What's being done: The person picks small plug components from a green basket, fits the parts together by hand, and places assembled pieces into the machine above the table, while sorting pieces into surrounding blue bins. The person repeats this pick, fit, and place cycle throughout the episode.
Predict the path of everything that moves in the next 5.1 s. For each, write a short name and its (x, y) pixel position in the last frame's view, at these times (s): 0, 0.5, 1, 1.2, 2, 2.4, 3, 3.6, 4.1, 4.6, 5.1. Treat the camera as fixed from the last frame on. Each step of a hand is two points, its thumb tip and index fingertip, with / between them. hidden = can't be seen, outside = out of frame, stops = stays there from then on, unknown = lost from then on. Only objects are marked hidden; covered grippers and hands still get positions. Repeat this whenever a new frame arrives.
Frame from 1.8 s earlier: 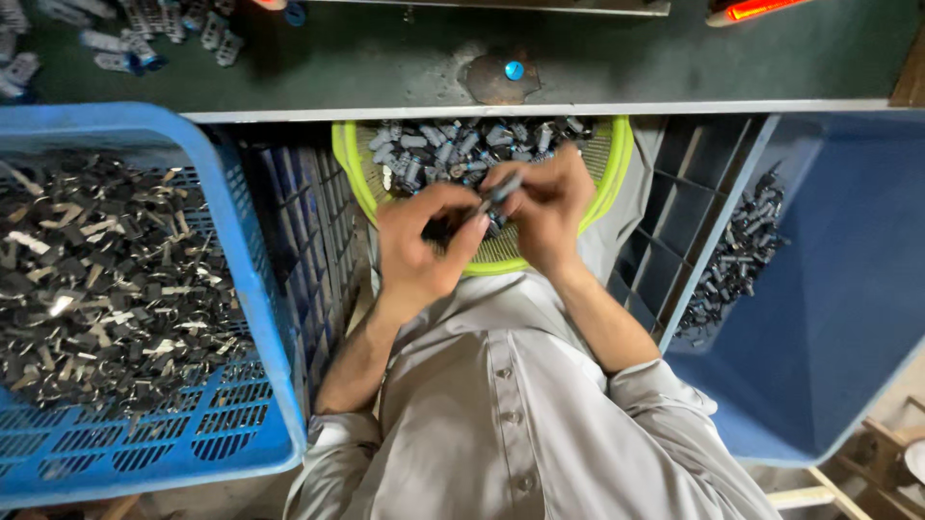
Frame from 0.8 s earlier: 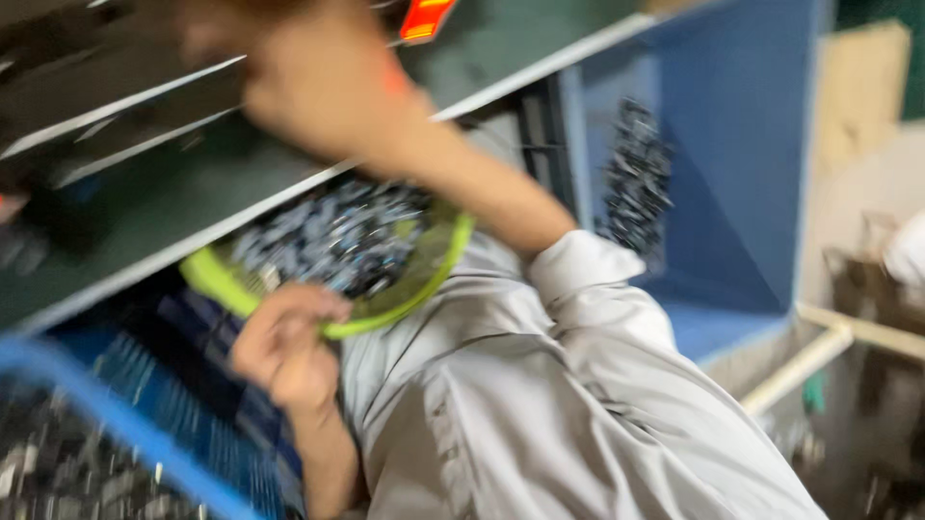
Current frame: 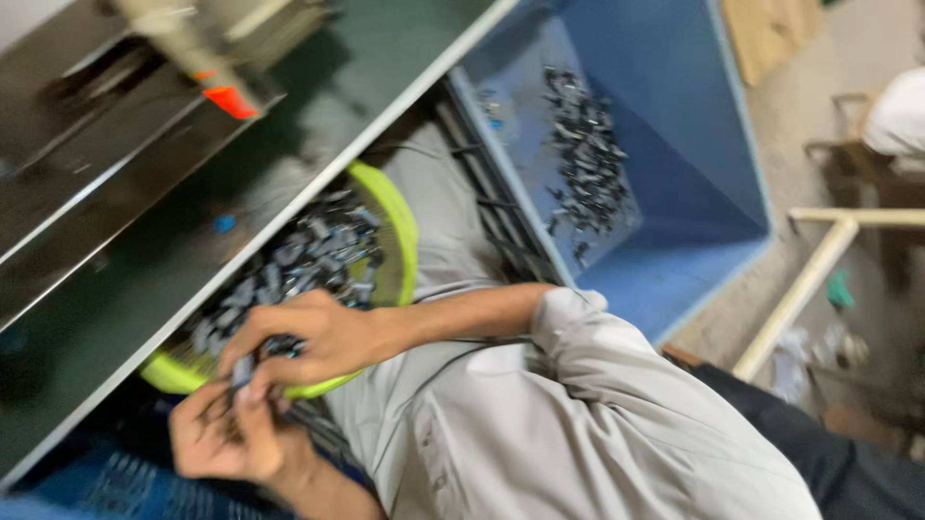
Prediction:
grey lock cylinder with blue cap: (243, 374) (170, 236) hidden hidden hidden hidden hidden hidden hidden hidden hidden
grey lock cylinder with blue cap: hidden hidden hidden hidden hidden hidden (322, 292) (327, 270) (140, 144) hidden hidden
black-headed keys on a ring: hidden hidden hidden hidden hidden hidden (323, 314) (288, 354) (247, 353) (251, 355) hidden
left hand: (251, 377)/(236, 380) outside (242, 435)/(267, 386) (289, 344)/(283, 334) (301, 249)/(280, 255) (312, 278)/(300, 270) (309, 325)/(273, 300) (288, 368)/(266, 356) (255, 345)/(243, 345) (262, 347)/(236, 350) (282, 322)/(266, 321)
right hand: (259, 370)/(246, 351) (178, 225)/(180, 201) unknown

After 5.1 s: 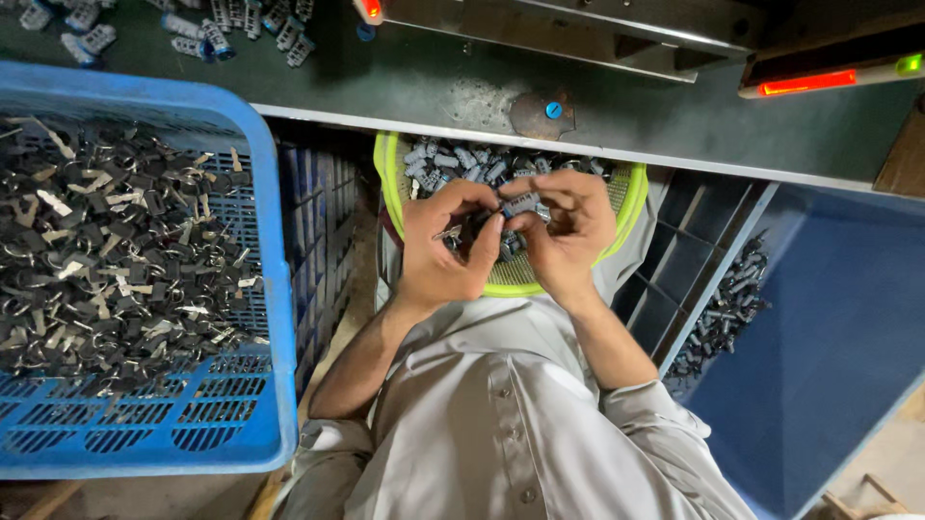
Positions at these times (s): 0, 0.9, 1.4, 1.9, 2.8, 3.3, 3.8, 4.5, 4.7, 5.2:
grey lock cylinder with blue cap: hidden hidden hidden hidden hidden (506, 214) (561, 178) hidden hidden hidden
left hand: (495, 221)/(489, 210) (453, 232)/(456, 242) (464, 227)/(455, 214) (479, 226)/(480, 216) (472, 222)/(473, 231) (489, 231)/(486, 213) (391, 228)/(386, 214) (481, 243)/(487, 231) (487, 243)/(488, 240) (476, 216)/(491, 207)

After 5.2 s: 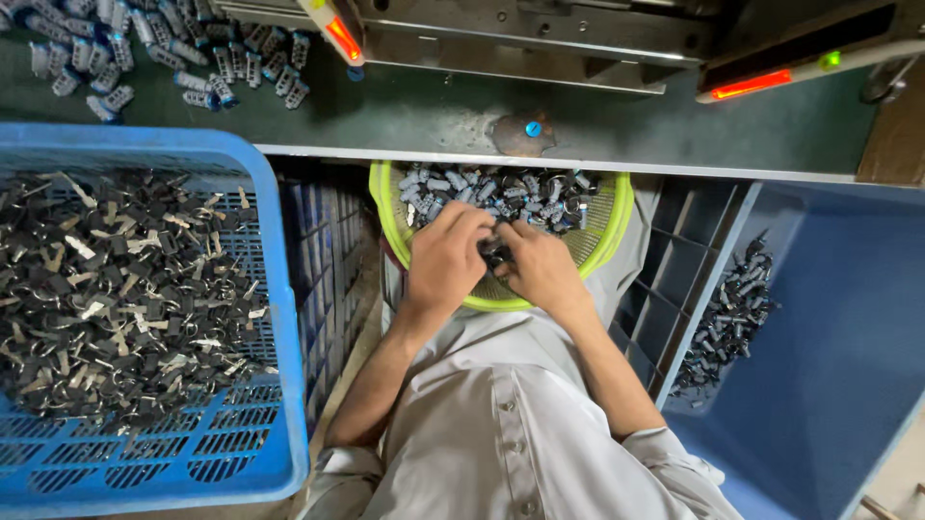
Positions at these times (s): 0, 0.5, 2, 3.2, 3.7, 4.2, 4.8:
grey lock cylinder with blue cap: hidden (498, 249) (547, 158) hidden hidden hidden hidden
left hand: (473, 235)/(486, 225) (480, 257)/(490, 221) (446, 227)/(458, 212) (484, 235)/(474, 218) (460, 252)/(457, 236) (503, 206)/(506, 196) (497, 227)/(497, 217)
right hand: (504, 268)/(504, 237) (510, 268)/(503, 239) (542, 162)/(578, 147) (513, 217)/(532, 198) (561, 60)/(584, 68) unknown

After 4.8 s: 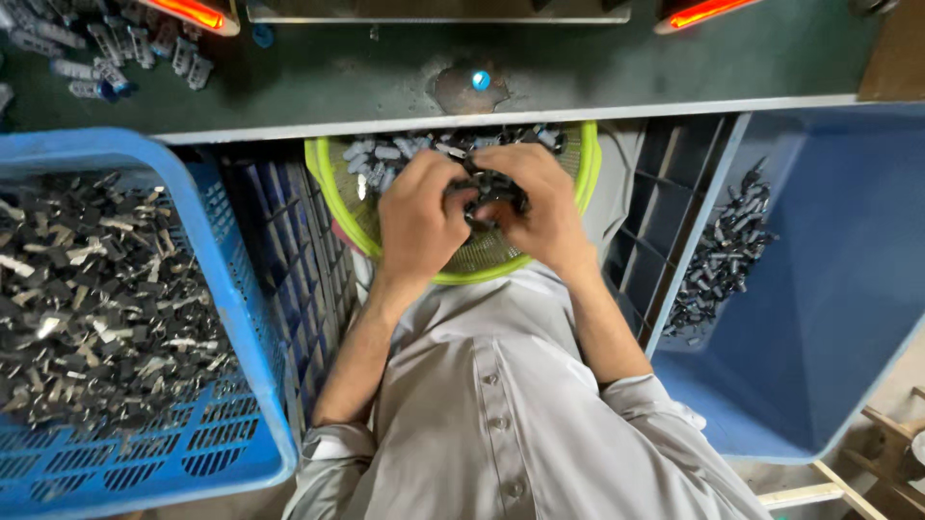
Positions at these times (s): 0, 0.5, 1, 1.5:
grey lock cylinder with blue cap: hidden (444, 204) (455, 201) (467, 197)
left hand: (460, 189)/(458, 179) (422, 220)/(412, 203) (462, 220)/(455, 188) (459, 205)/(451, 187)
right hand: (484, 207)/(488, 166) (467, 198)/(467, 183) (480, 168)/(478, 151) (491, 200)/(486, 186)

